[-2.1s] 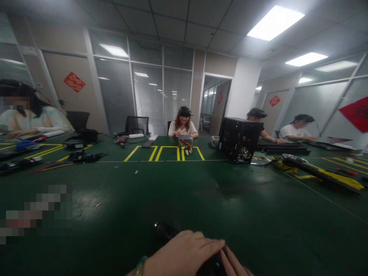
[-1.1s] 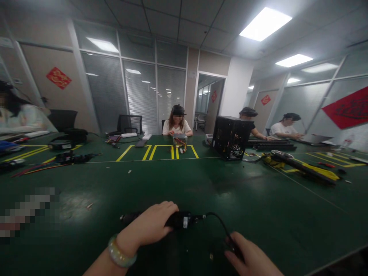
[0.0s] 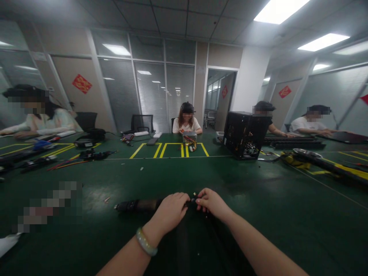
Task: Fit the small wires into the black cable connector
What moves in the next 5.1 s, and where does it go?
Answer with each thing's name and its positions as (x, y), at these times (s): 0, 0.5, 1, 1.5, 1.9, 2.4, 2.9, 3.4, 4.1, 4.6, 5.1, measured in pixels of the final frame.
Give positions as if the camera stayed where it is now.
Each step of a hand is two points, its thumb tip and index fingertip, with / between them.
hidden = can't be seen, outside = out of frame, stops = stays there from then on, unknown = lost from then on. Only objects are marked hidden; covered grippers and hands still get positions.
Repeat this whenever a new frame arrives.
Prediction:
right hand: (194, 200)/(196, 199) (194, 199)/(196, 200) (194, 201)/(196, 202) (193, 208)/(193, 208) stops

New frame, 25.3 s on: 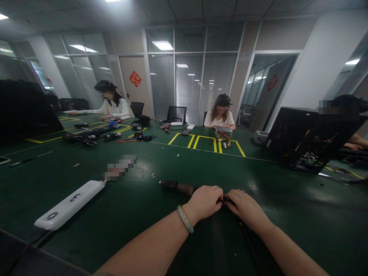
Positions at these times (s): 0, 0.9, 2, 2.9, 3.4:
right hand: (227, 202)/(224, 200) (229, 204)/(228, 206) (228, 202)/(227, 208) stops

